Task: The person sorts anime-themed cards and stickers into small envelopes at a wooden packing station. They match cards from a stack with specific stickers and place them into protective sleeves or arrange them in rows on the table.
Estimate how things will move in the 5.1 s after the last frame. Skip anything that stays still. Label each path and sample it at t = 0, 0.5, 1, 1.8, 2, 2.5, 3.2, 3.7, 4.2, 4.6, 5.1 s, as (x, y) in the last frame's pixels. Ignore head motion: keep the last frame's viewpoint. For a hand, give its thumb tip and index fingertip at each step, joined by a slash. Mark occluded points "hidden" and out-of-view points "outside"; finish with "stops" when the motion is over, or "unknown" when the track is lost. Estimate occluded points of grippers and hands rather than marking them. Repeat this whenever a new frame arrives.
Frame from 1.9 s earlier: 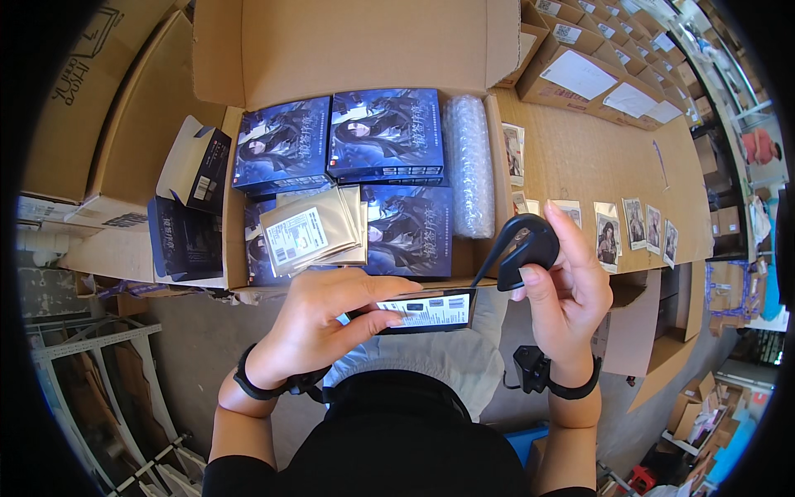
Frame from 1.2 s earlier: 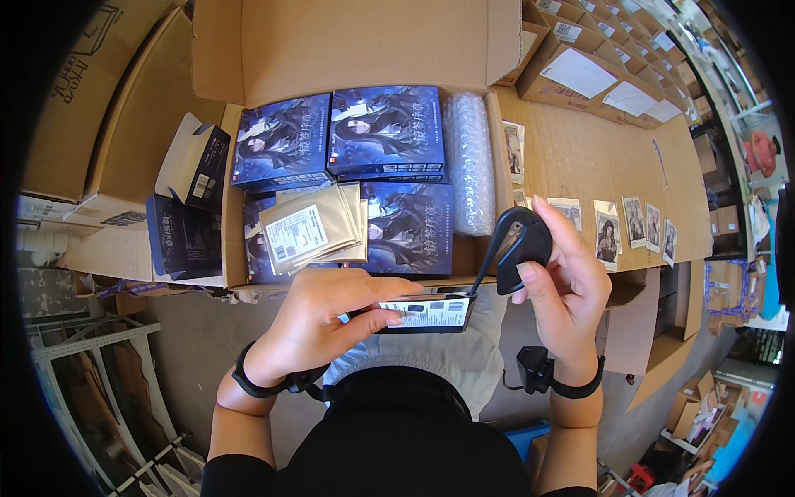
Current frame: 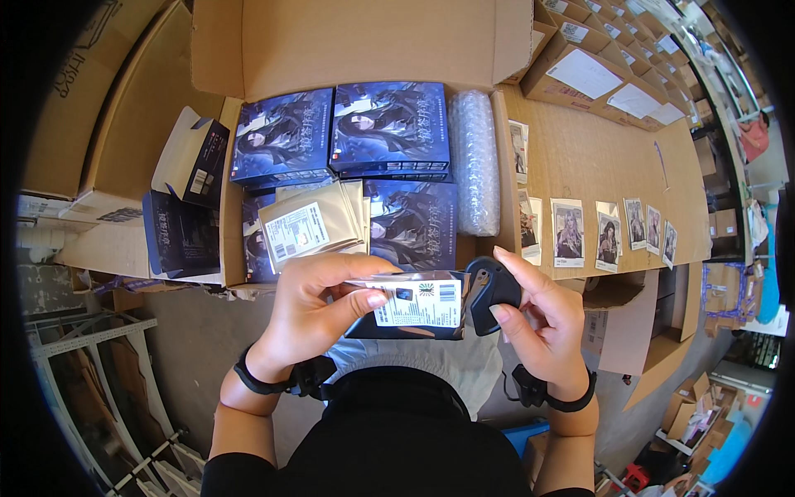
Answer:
black letter-opener cutter: (489, 293) (486, 310) (535, 286) (417, 224) stops
foil card pouch with white label: (407, 304) (400, 298) (316, 263) (362, 287) (400, 307) (450, 315) (458, 334) (447, 354) (406, 342) (416, 289) (440, 356)
anime card, silver-haired character: hidden hidden hidden hidden hidden hidden hidden hidden (517, 369) (536, 302) (500, 344)
left hand: (382, 297)/(391, 272) (373, 294)/(380, 266) (274, 263)/(269, 232) (335, 291)/(333, 257) (375, 308)/(379, 269) (439, 352)/(451, 258) (457, 367)/(480, 283) (437, 411)/(472, 316) (399, 389)/(425, 310) (409, 304)/(421, 263) (439, 324)/(466, 304)
right hand: (494, 312)/(495, 255) (492, 325)/(488, 268) (533, 295)/(536, 243) (439, 280)/(438, 240) (455, 315)/(454, 286) (491, 319)/(497, 301) (507, 341)/(518, 297) (501, 365)/(505, 361) (565, 375)/(578, 369) (565, 356)/(577, 353) (534, 357)/(550, 336)

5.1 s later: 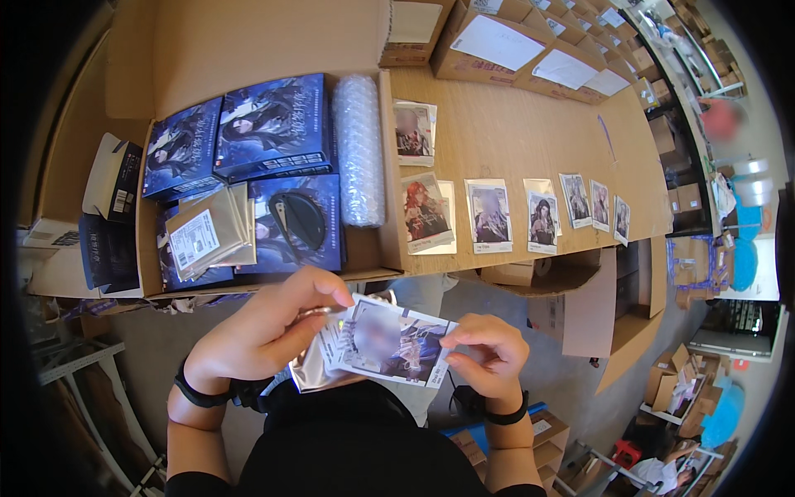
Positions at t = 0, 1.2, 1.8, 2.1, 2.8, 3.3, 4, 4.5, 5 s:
foil card pouch with white label: (323, 357) (472, 265) hidden hidden hidden hidden hidden hidden hidden
anime card, silver-haired character: (395, 343) (490, 294) (501, 293) (490, 297) (636, 229) (622, 222) (620, 219) stops
left hand: (321, 322)/(346, 301) (477, 290)/(481, 267) (482, 277)/(489, 279) (471, 280)/(483, 279) (444, 293)/(459, 277) (438, 301)/(453, 281) (430, 304)/(448, 287) (432, 305)/(451, 286) (219, 258)/(231, 231)
right hand: (447, 355)/(458, 332) (513, 323)/(521, 297) (516, 328)/(522, 304) (520, 327)/(520, 309) (634, 249)/(632, 248) (624, 237)/(627, 242) (606, 227)/(625, 236) (607, 226)/(625, 226) (635, 213)/(642, 212)

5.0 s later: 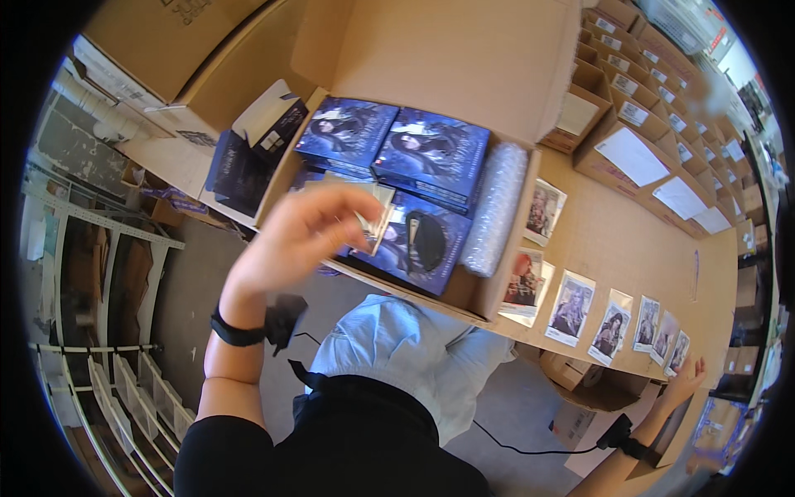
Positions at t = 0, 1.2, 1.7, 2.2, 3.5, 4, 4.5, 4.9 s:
black letter-opener cutter: (424, 240) (428, 235) (423, 237) (445, 257) (538, 351) (520, 328) (584, 351) (546, 329)
foil card pouch with white label: hidden (344, 216) (340, 217) (317, 214) (431, 322) (465, 294) (463, 305) (451, 309)
left hand: (357, 235)/(377, 220) (335, 235)/(327, 189) (331, 238)/(322, 190) (295, 210)/(297, 210) (415, 320)/(417, 310) (405, 322)/(434, 268) (418, 289)/(442, 278) (406, 286)/(436, 285)
right hand: (691, 356)/(698, 357) (422, 259)/(459, 233) (414, 261)/(454, 244) (439, 254)/(444, 269) (521, 357)/(523, 341) (509, 340)/(504, 326) (569, 356)/(561, 344) (535, 336)/(540, 333)

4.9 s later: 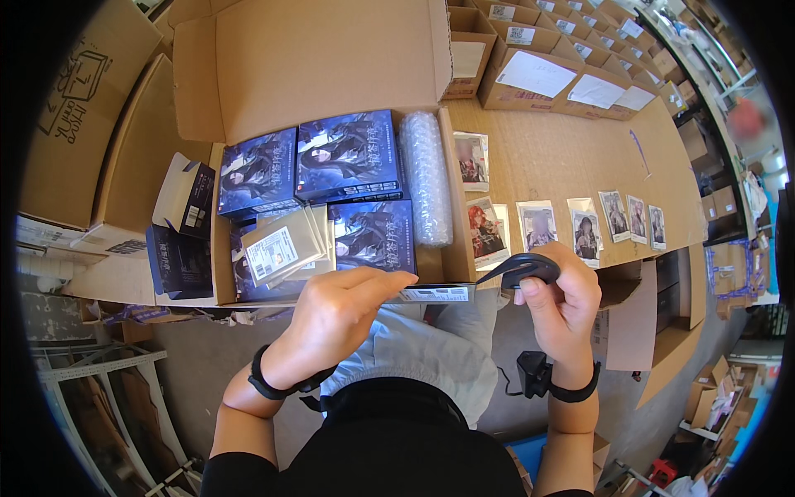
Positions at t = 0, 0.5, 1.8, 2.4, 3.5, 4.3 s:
black letter-opener cutter: (524, 270) (521, 270) (470, 294) (443, 300) (366, 242) (366, 242)
foil card pouch with white label: (429, 293) (429, 297) (391, 286) (216, 232) (400, 314) (411, 367)
left hand: (377, 293)/(404, 279) (373, 299)/(406, 280) (345, 270)/(355, 263) (203, 258)/(202, 239) (370, 343)/(381, 310) (391, 372)/(441, 373)
right hand: (517, 281)/(520, 275) (515, 281)/(517, 276) (467, 311)/(479, 306) (439, 309)/(453, 304) (441, 311)/(449, 300) (443, 367)/(460, 364)

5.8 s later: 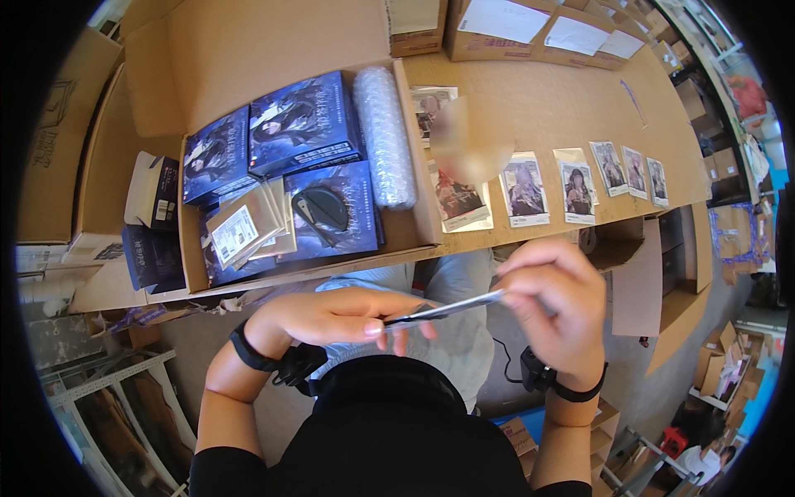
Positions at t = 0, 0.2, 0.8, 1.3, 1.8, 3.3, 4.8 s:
foil card pouch with white label: (404, 319) (342, 286) (387, 278) (433, 252) (467, 251) hidden hidden
anime card, dark-haired character: (466, 303) (536, 230) (469, 255) (472, 272) (507, 277) (577, 194) (574, 187)
left hand: (382, 329)/(434, 321) (298, 236)/(407, 265) (380, 271)/(402, 265) (461, 302)/(466, 302) (500, 303)/(491, 325) (451, 312)/(475, 275) (236, 252)/(216, 208)
right hand: (502, 289)/(512, 286) (591, 245)/(584, 244) (512, 290)/(505, 286) (497, 314)/(496, 308) (541, 304)/(547, 285) (570, 213)/(607, 196) (328, 236)/(349, 189)

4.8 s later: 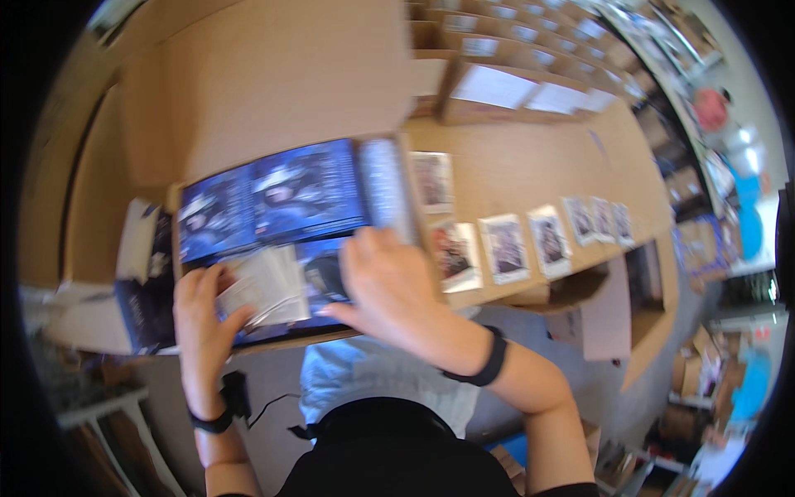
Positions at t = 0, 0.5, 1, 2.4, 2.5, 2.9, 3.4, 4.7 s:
black letter-opener cutter: (325, 276) (313, 277) (368, 302) (433, 339) (420, 349) (515, 321) (500, 338) (454, 336)
foil card pouch with white label: (252, 291) (247, 295) (249, 298) (381, 307) (380, 309) (403, 354) (406, 363) (374, 367)
left hand: (240, 313)/(219, 270) (236, 316)/(220, 281) (246, 314)/(219, 281) (381, 380)/(388, 328) (378, 348)/(382, 324) (376, 363)/(378, 344) (377, 372)/(380, 354) (350, 354)/(354, 349)
right hand: (340, 303)/(360, 260) (328, 309)/(342, 263) (362, 303)/(385, 298) (444, 346)/(434, 339) (438, 349)/(431, 345) (510, 330)/(508, 325) (488, 346)/(495, 343) (454, 352)/(461, 347)

